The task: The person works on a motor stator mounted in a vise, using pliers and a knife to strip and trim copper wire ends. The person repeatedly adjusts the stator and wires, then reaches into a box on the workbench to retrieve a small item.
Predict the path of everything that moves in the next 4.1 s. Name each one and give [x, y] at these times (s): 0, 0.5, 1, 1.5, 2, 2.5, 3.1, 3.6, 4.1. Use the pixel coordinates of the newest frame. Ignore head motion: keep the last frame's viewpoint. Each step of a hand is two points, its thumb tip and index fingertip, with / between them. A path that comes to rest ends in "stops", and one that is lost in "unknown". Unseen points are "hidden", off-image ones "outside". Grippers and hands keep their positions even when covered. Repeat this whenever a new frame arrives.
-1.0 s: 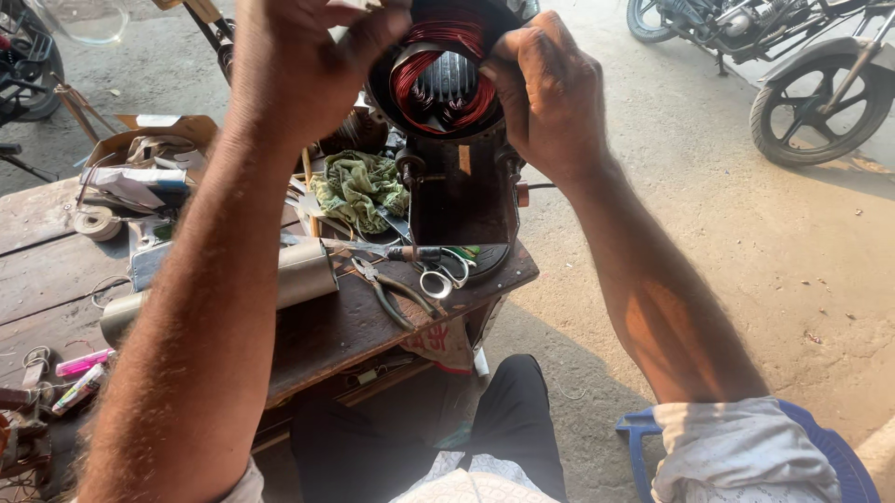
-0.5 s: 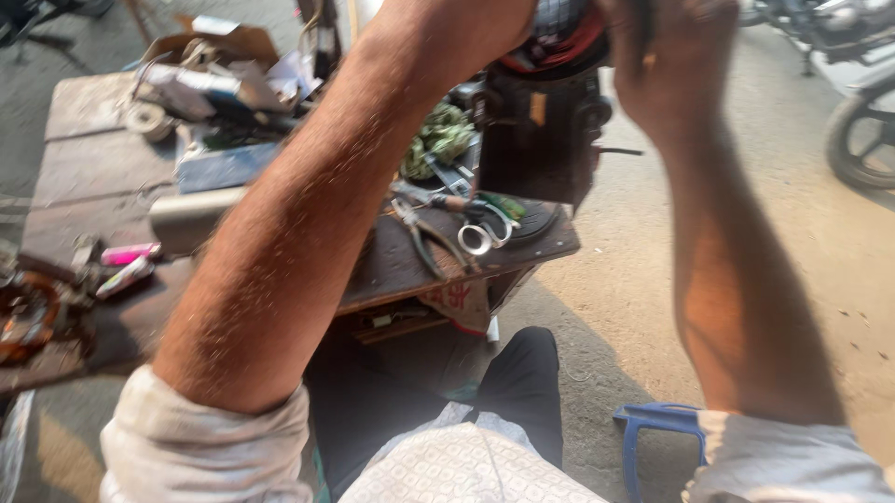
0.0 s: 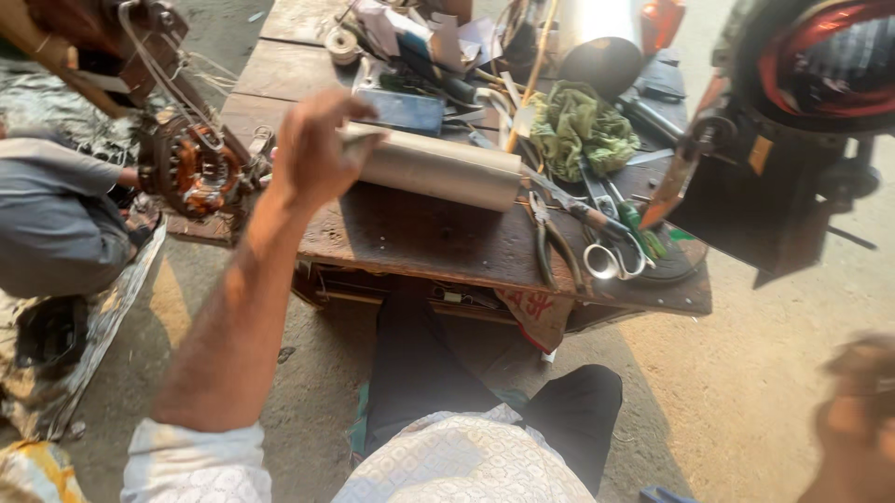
torn white and blue carton: [420, 38] [420, 38] [420, 38] [420, 38] [420, 38] [420, 38] [420, 38] [420, 38] [441, 24]
left hand: [395, 126]/[385, 106] [378, 158]/[342, 137] [449, 122]/[432, 87] [520, 141]/[547, 85] [596, 163]/[610, 130] [457, 25]/outside [347, 18]/[339, 8] [354, 11]/[348, 8] [425, 64]/[441, 58]
right hand: [838, 328]/[847, 329] [572, 322]/[578, 312] [492, 250]/[513, 216] [500, 238]/[513, 222] [502, 239]/[517, 224] [504, 238]/[521, 224] stops

